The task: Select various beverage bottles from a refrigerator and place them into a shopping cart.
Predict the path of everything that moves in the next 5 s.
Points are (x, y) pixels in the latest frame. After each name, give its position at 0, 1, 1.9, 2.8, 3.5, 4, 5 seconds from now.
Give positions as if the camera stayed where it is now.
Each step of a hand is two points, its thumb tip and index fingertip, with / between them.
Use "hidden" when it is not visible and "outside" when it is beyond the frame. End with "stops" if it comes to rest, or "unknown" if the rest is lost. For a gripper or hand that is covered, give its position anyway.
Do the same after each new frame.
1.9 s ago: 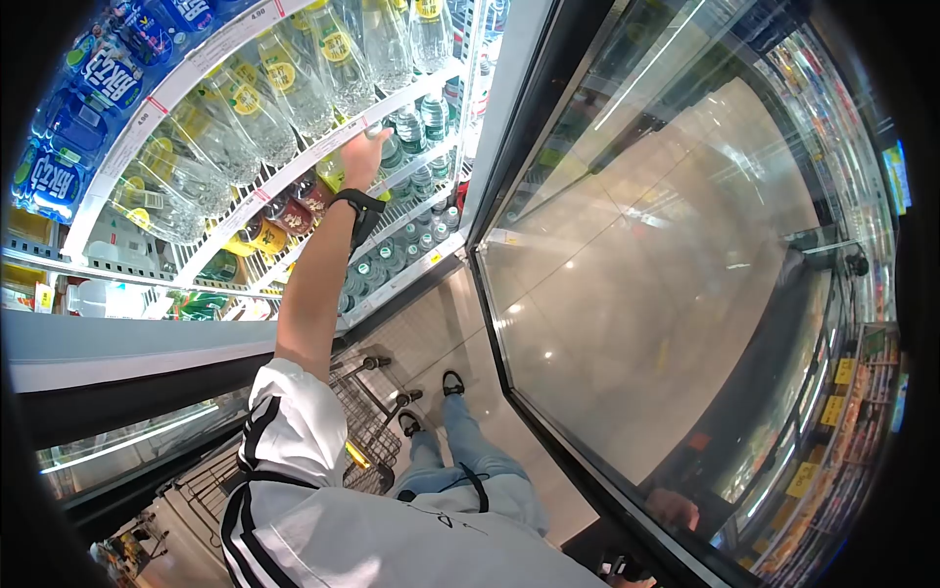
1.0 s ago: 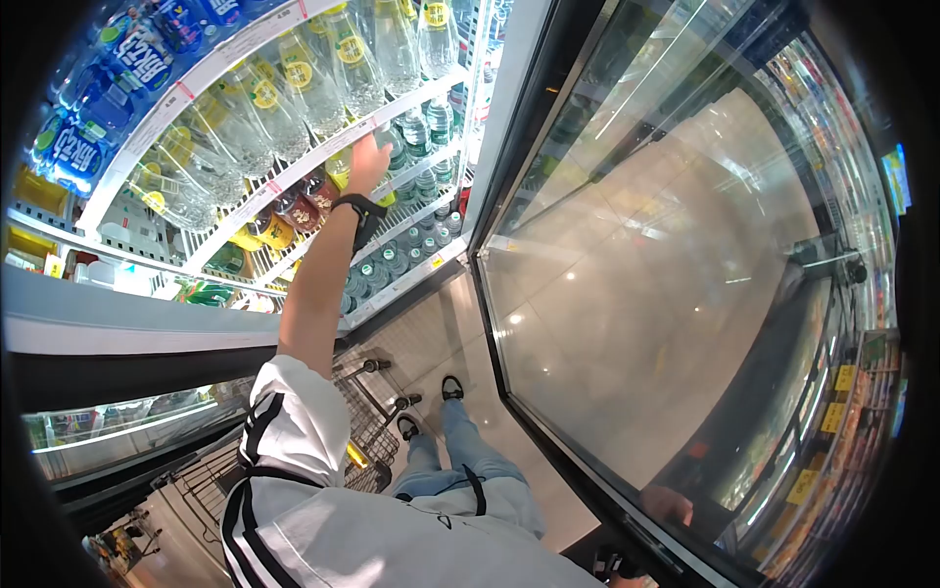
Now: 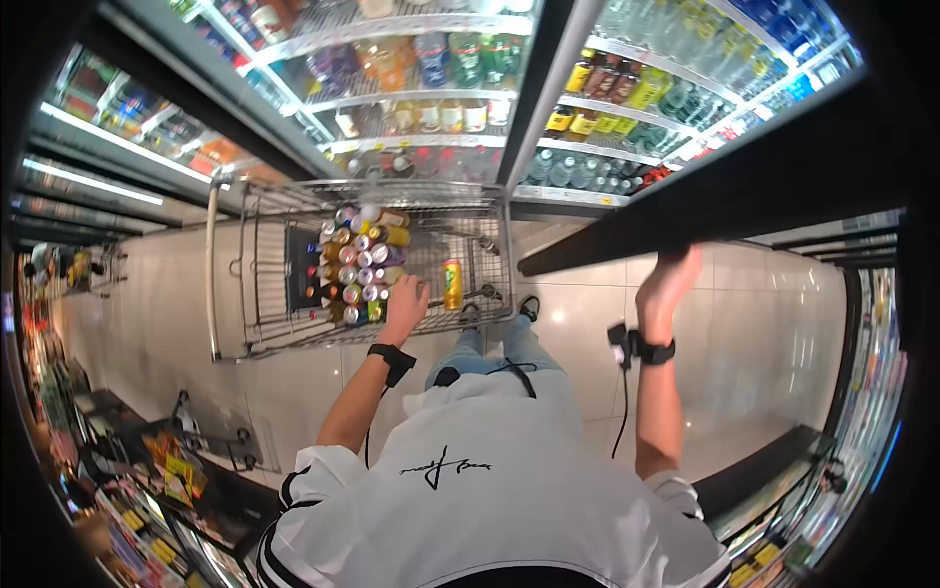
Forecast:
black-framed glass refrigerator door: (705, 184) (401, 16) stops
metal wire shopping cart: (374, 268) (378, 260) (382, 265) (375, 274) (383, 275) (372, 281) (417, 286)
left hand: (426, 284)/(421, 281) (465, 327)/(459, 319) (500, 338)/(482, 335) (320, 353)/(306, 347) (332, 358)/(322, 354) (324, 357)/(318, 356) (357, 368)/(341, 366)
right hand: (695, 229)/(681, 212) (568, 294)/(564, 294) (632, 404)/(627, 404) (531, 360)/(516, 330) (525, 370)/(522, 334) (507, 374)/(524, 334) (561, 401)/(571, 361)

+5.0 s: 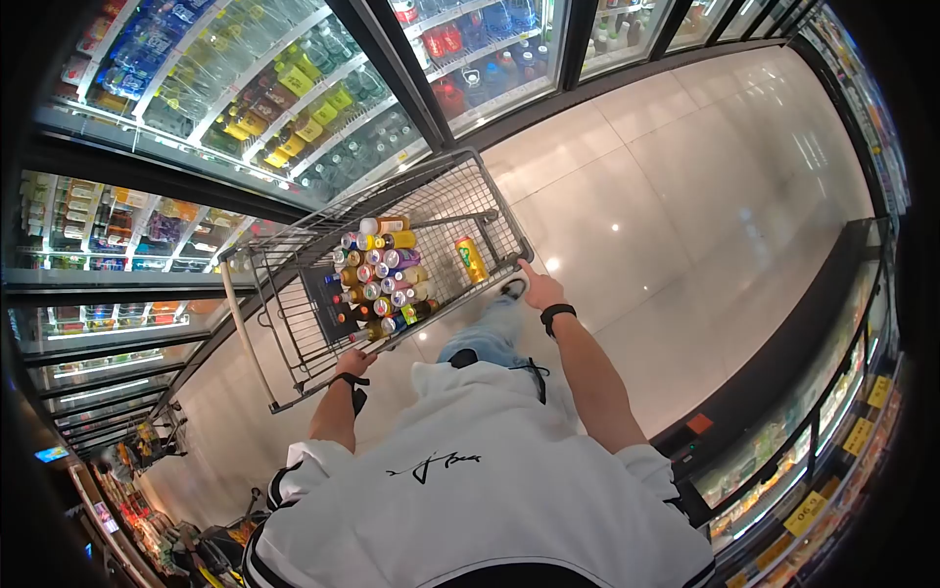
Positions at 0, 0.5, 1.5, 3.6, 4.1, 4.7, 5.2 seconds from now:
metal wire shopping cart: (389, 272) (443, 261) hidden hidden hidden (771, 92) (773, 81)
left hand: (377, 352)/(367, 359) (422, 356)/(409, 361) unknown
right hand: (534, 290)/(522, 256) (599, 286)/(582, 255) unknown

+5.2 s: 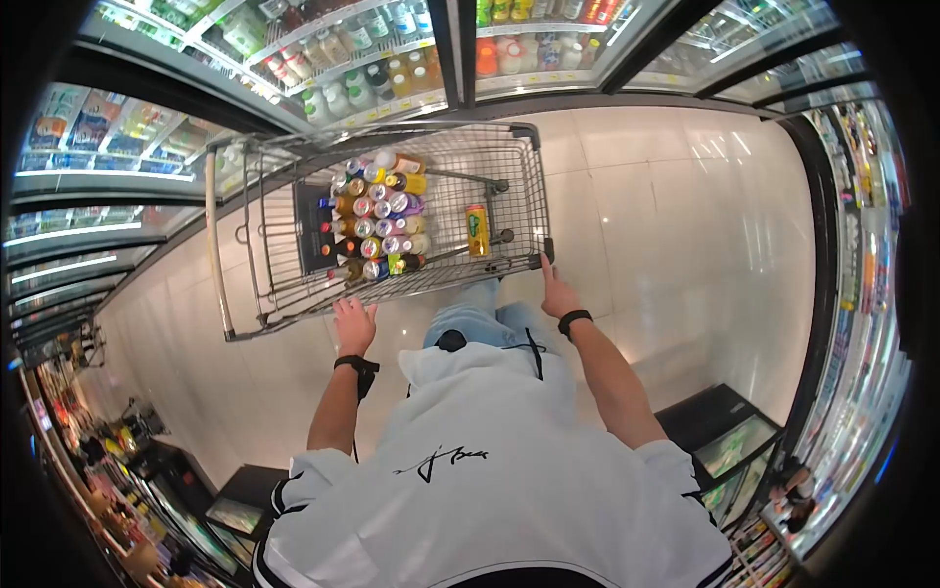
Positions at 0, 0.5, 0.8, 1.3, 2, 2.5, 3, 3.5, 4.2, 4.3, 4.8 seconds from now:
metal wire shopping cart: (394, 220) (412, 187) (443, 211) (489, 142) (514, 132) (530, 120) (566, 103) (562, 72) (544, 108) (539, 104) (535, 107)
left hand: (372, 306)/(352, 298) (398, 280)/(375, 273) (421, 265)/(396, 257) (451, 234)/(443, 218) (494, 222)/(470, 223) (510, 181)/(495, 169) (565, 208)/(530, 209) (583, 182)/(561, 179) (580, 182)/(562, 177) (579, 177)/(562, 176) (566, 177)/(557, 177)
right hand: (547, 294)/(542, 249) (576, 270)/(569, 224) (593, 248)/(587, 214) (611, 223)/(608, 187) (630, 199)/(630, 168) (644, 193)/(638, 161) (666, 172)/(650, 149) (671, 169)/(654, 144) stops

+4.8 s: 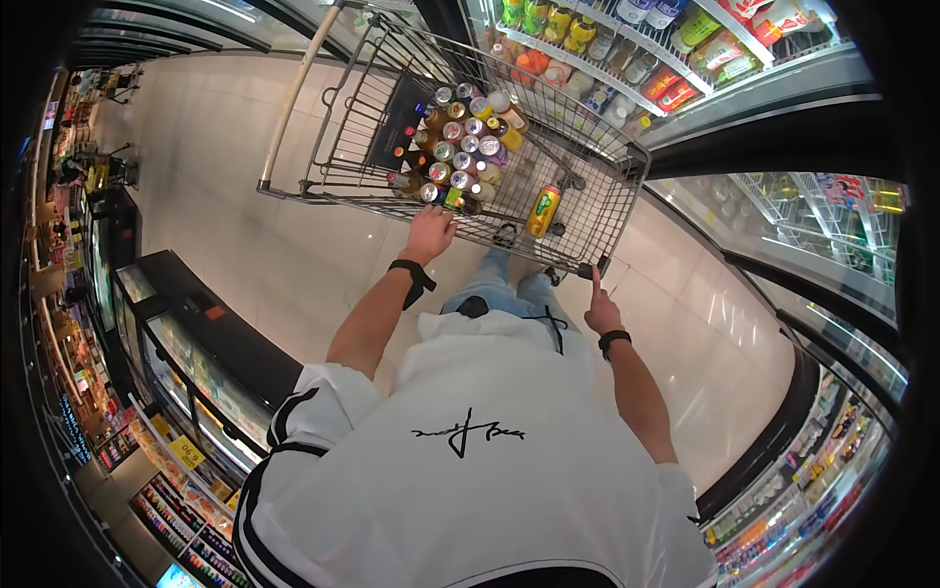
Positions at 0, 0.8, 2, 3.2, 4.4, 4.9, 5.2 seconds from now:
brown glass bottle with gold label and cap: (468, 204) (468, 204) (469, 199) (614, 264) (720, 307) (704, 319) (694, 285)
left hand: (455, 225)/(449, 219) (445, 226)/(441, 222) (467, 199)/(458, 192) (549, 168)/(568, 138) (770, 249)/(748, 228) (789, 247)/(744, 243) (773, 214)/(739, 208)
right hand: (594, 308)/(597, 264) (592, 300)/(589, 261) (596, 291)/(595, 257) (672, 207)/(600, 181) (709, 370)/(674, 295) (635, 409)/(633, 310) (610, 369)/(654, 271)

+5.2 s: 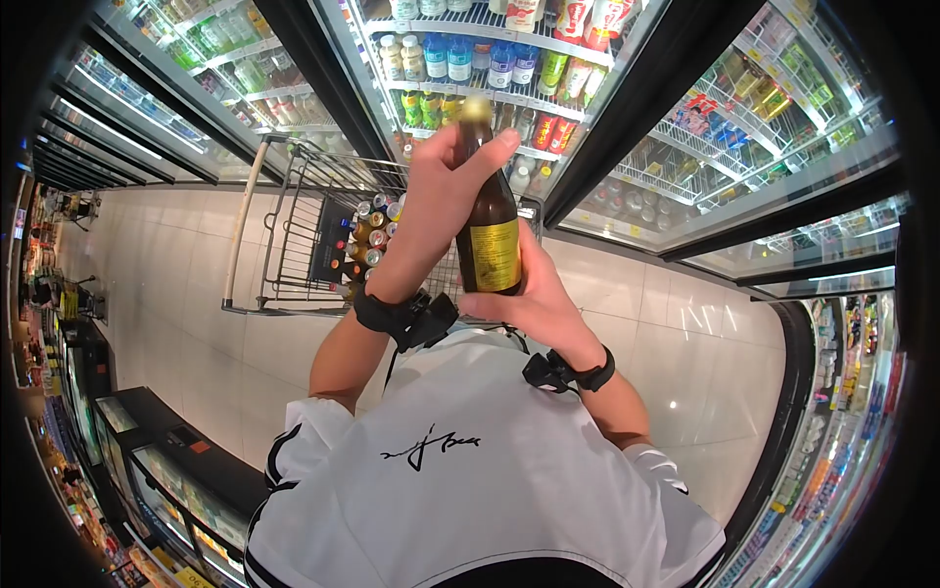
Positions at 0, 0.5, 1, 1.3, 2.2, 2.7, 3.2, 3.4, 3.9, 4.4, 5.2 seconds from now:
brown glass bottle with gold label and cap: (486, 206) (480, 213) (493, 211) (495, 207) (501, 196) (495, 199) (477, 232) (479, 237) (467, 261) (454, 260) (389, 225)
left hand: (511, 133)/(504, 150) (499, 130)/(497, 146) (514, 133)/(497, 157) (520, 136)/(511, 147) (491, 140)/(515, 127) (498, 154)/(508, 143) (499, 192)/(498, 193) (492, 211)/(497, 217) (479, 243)/(482, 245) (463, 239)/(464, 242) (363, 193)/(415, 182)
right hand: (464, 294)/(474, 222) (492, 256)/(470, 223) (505, 224)/(475, 230) (491, 260)/(474, 237) (543, 195)/(470, 210) (492, 258)/(468, 220) (475, 271)/(467, 256) (482, 266)/(468, 257) (466, 281)/(457, 278) (457, 272)/(450, 279) (403, 269)/(391, 254)

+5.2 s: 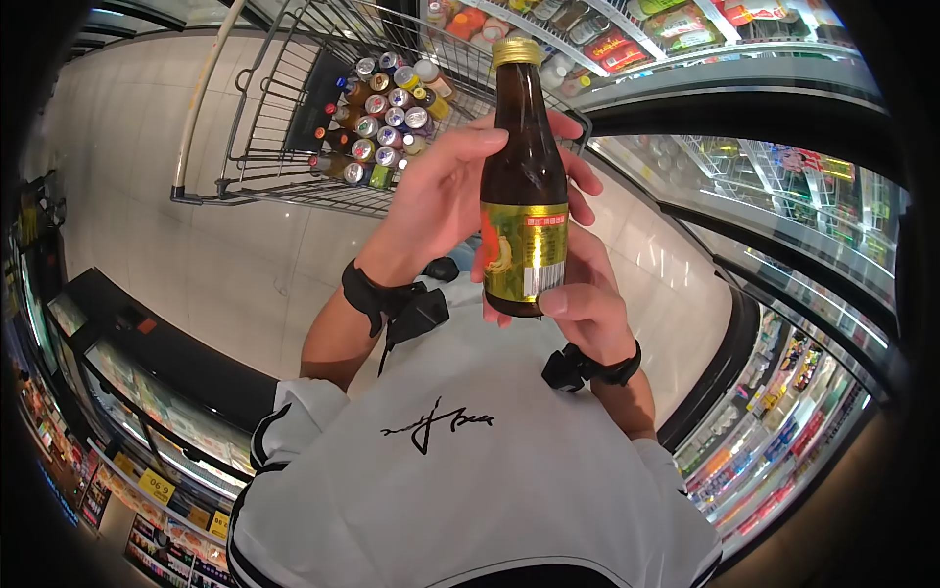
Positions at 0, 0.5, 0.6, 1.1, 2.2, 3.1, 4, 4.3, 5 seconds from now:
brown glass bottle with gold label and cap: (523, 191) (534, 203) (537, 205) (546, 202) (539, 207) (520, 210) (477, 293) (459, 331) (506, 316)
left hand: (497, 120)/(573, 124) (501, 127)/(601, 141) (504, 128)/(605, 144) (512, 124)/(616, 144) (513, 131)/(606, 149) (489, 135)/(585, 151) (434, 225)/(567, 222) (402, 287)/(550, 260) (469, 269)/(585, 230)
right hand: (553, 300)/(494, 222) (531, 330)/(507, 241) (529, 335)/(509, 241) (537, 334)/(520, 231) (533, 334)/(515, 239) (512, 343)/(496, 239) (466, 411)/(454, 302) (452, 433)/(443, 324) (470, 421)/(484, 320)

